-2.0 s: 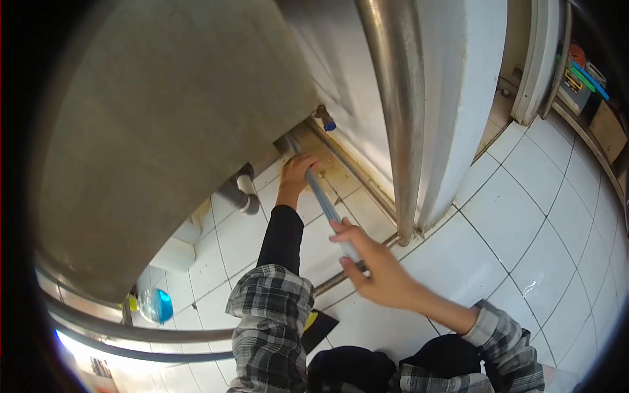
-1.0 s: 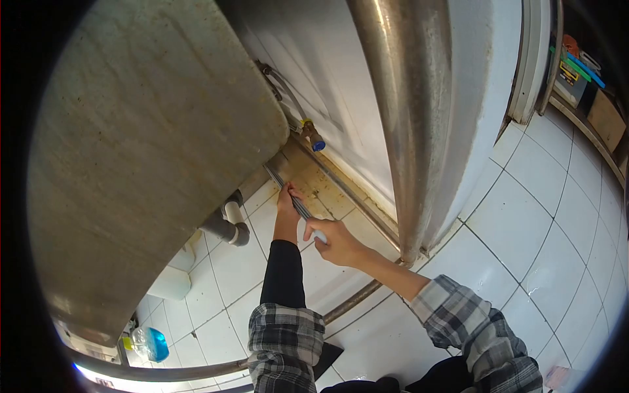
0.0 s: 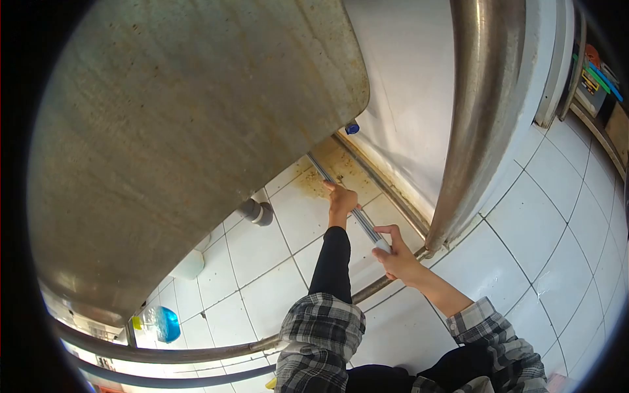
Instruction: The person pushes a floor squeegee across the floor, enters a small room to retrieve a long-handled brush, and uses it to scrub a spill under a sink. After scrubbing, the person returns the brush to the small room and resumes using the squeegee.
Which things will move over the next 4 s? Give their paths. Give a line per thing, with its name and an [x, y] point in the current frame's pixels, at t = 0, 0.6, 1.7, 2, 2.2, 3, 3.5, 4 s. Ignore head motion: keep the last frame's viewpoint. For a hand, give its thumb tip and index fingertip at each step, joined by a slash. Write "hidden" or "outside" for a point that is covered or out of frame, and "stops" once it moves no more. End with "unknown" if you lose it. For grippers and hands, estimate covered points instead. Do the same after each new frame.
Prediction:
long-handled scrub brush with pink bristles: [325, 178] [319, 187] [384, 307] [354, 323] [315, 231] [324, 237] [329, 263] [353, 373]
left hand: [348, 191]/[320, 179] [341, 205]/[316, 192] [477, 274]/[471, 286] [479, 267]/[471, 280] [396, 187]/[403, 203] [409, 216]/[405, 217] [418, 194]/[402, 216] [520, 279]/[496, 305]
right hand: [374, 248]/[376, 228] [359, 279]/[365, 260] unknown

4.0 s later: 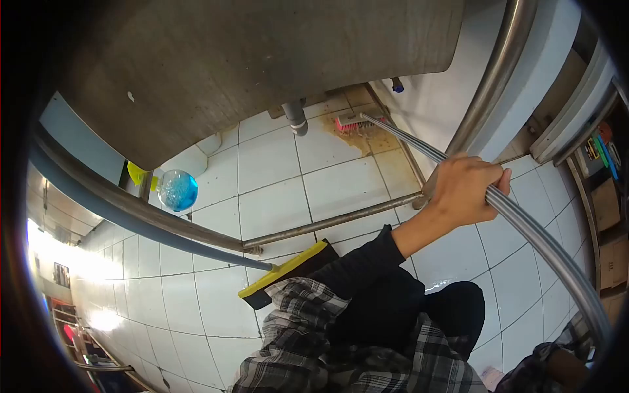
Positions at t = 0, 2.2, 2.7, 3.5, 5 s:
long-handled scrub brush with pink bristles: [437, 157] [443, 128] [373, 126] [391, 117] [395, 109]
left hand: [497, 173]/[485, 185] [482, 153]/[471, 156] [373, 109]/[371, 106] [432, 136]/[427, 140] [392, 106]/[389, 100]

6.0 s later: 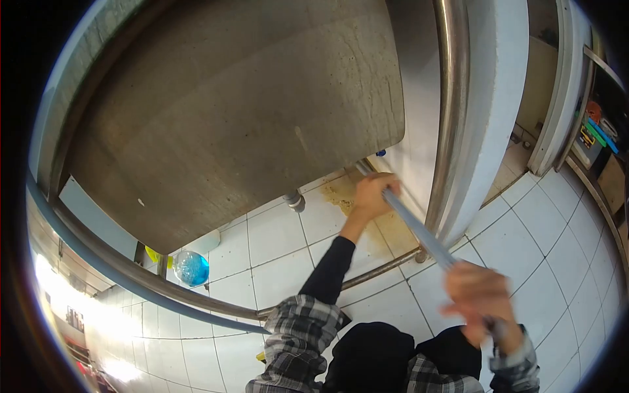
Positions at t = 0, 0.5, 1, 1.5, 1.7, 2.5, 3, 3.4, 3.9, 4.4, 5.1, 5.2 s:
long-handled scrub brush with pink bristles: [391, 198] [374, 194] [409, 207] [382, 194] [400, 197] [360, 187] [411, 218] [439, 251] [425, 248] [423, 240] [395, 222] [405, 228]
left hand: [399, 194]/[397, 188] [373, 189]/[369, 181] [422, 201]/[417, 202] [384, 190]/[381, 188] [441, 221]/[429, 223] [360, 176]/[356, 170] [423, 214]/[419, 216] [494, 287]/[472, 284] [431, 245]/[424, 242] [436, 234]/[422, 237] [403, 212]/[395, 213] [414, 217]/[403, 220]
right hand: [460, 302]/[456, 306] [418, 275]/[413, 270] [512, 369]/[514, 363] [432, 285]/[427, 281] [521, 371]/[535, 363] [381, 227]/[374, 221] [486, 337]/[488, 333] unknown

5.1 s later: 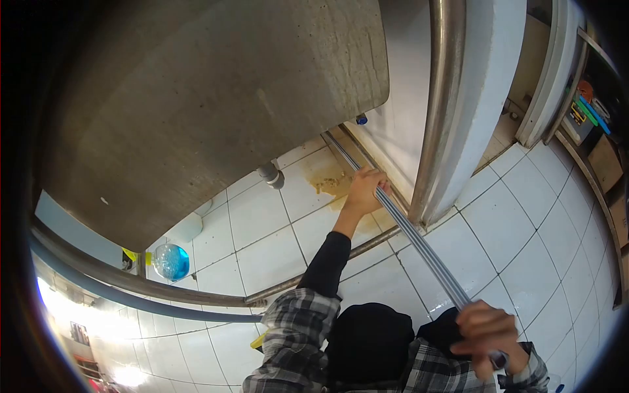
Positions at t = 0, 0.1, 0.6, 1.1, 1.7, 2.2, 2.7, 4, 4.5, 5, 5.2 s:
long-handled scrub brush with pink bristles: [381, 196] [395, 204] [379, 188] [332, 200] [344, 285] [362, 319] [391, 320] [433, 381] [434, 371] [491, 360] [545, 344]
left hand: [388, 183]/[381, 185] [401, 189]/[389, 192] [386, 174]/[382, 172] [357, 165]/[351, 158] [435, 227]/[426, 225] [506, 259]/[495, 258] [568, 202]/[550, 203] unknown
right hand: [470, 351]/[463, 347] [511, 385]/[507, 381] [486, 368]/[477, 352] [417, 269]/[412, 268] unknown

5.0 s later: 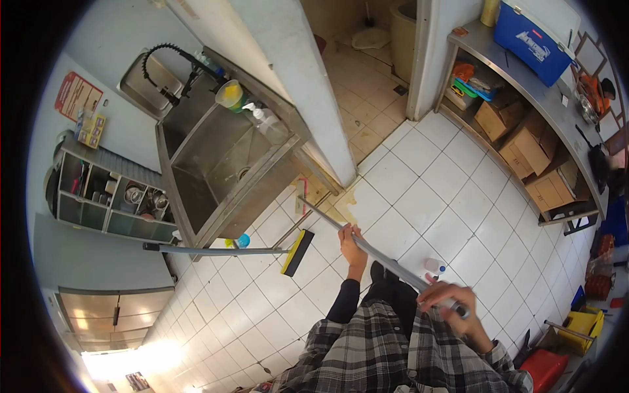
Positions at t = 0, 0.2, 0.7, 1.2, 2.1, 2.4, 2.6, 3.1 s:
long-handled scrub brush with pink bristles: [358, 241] [364, 233] [399, 220] [415, 71] [448, 67] [450, 83] stops
left hand: [358, 223]/[354, 223] [355, 216]/[350, 219] [386, 193]/[379, 191] [396, 146]/[388, 139] [399, 287]/[399, 292] [404, 307]/[409, 309] [401, 301]/[405, 310] [186, 257]/[177, 281]
right hand: [443, 305]/[433, 302] [471, 288]/[458, 284] [414, 254]/[394, 256] [430, 11]/[428, 14] outside [468, 16]/[483, 12] [473, 37]/[484, 32] [500, 146]/[512, 146]

